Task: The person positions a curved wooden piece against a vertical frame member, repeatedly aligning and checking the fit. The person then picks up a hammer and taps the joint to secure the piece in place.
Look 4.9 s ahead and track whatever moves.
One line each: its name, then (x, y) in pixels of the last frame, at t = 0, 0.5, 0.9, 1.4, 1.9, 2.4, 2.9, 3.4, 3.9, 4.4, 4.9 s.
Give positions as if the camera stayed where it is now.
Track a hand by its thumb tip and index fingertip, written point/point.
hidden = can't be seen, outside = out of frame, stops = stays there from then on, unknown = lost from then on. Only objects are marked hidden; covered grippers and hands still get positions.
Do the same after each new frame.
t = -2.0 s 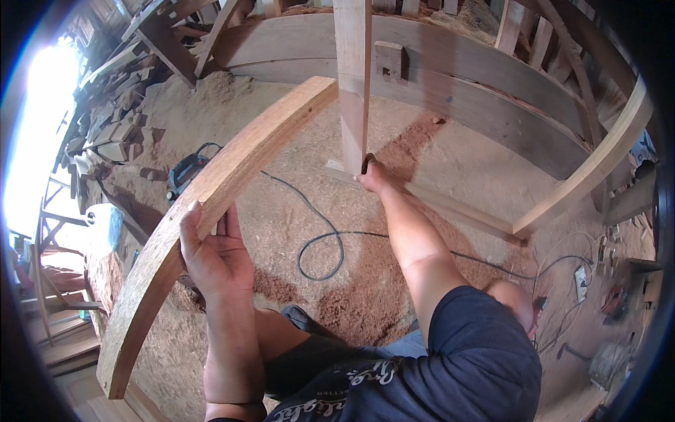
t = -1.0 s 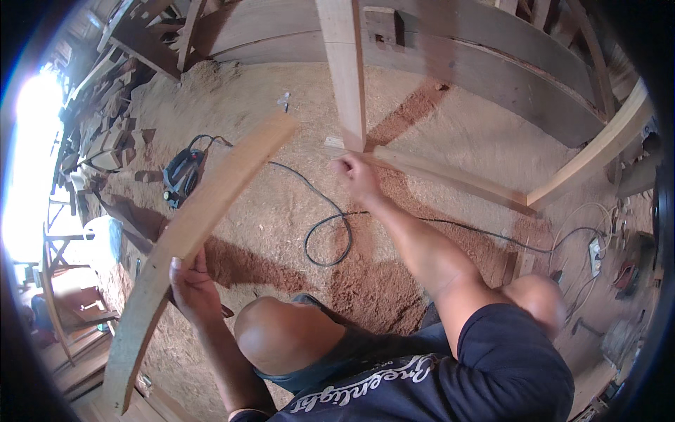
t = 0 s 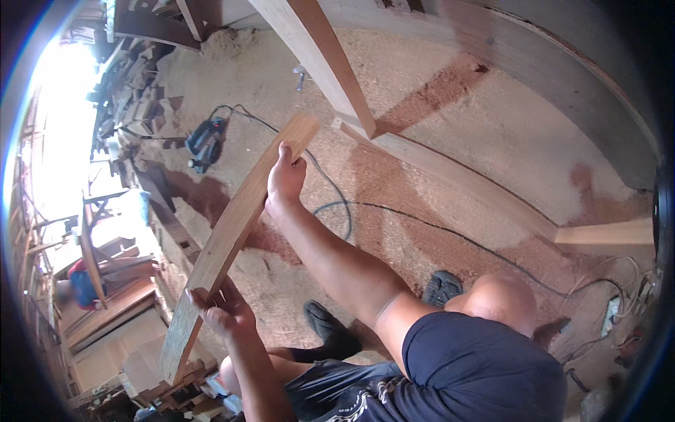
long light-brown wooden beam: (230, 232) (289, 245) (293, 236) (297, 237) (301, 236) (304, 238) (301, 237) (209, 241) (188, 229) (196, 228) (196, 227)
left hand: (186, 294)/(194, 275) (257, 284)/(267, 272) (266, 270)/(274, 258) (268, 268)/(279, 258) (272, 270)/(283, 261) (277, 273)/(286, 263) (269, 278)/(280, 266) (195, 314)/(197, 285) (171, 311)/(171, 276) (177, 313)/(176, 275) (178, 313)/(177, 275)
right hand: (289, 140)/(285, 151) (339, 157)/(344, 165) (338, 155)/(346, 160) (341, 155)/(345, 158) (342, 154)/(348, 153) (343, 154)/(349, 157) (337, 155)/(346, 157) (270, 110)/(288, 101) (277, 88)/(277, 78) (289, 83)/(290, 73) (289, 81)/(288, 72)

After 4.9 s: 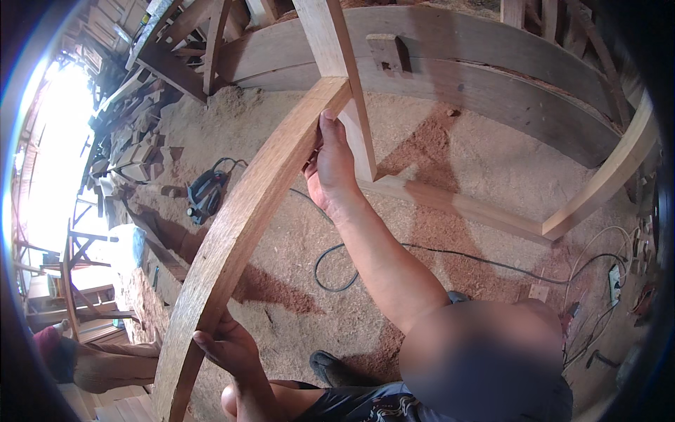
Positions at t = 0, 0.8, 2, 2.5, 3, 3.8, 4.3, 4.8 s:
right hand: (331, 111)/(319, 112) (331, 111)/(317, 113) (331, 112)/(317, 113) (331, 111)/(318, 114) (344, 117)/(339, 119) (338, 110)/(362, 81) (341, 107)/(355, 87) (345, 108)/(352, 92)

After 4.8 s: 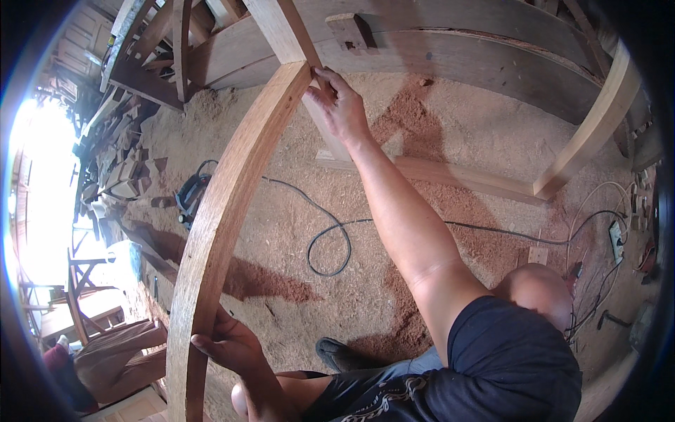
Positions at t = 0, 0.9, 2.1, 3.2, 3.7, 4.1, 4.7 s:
long light-brown wooden beam: (212, 230) (212, 231) (211, 231) (215, 258) stops
left hand: (187, 341)/(184, 304) (188, 349)/(181, 307) (188, 350)/(181, 306) (204, 345)/(191, 309) stops

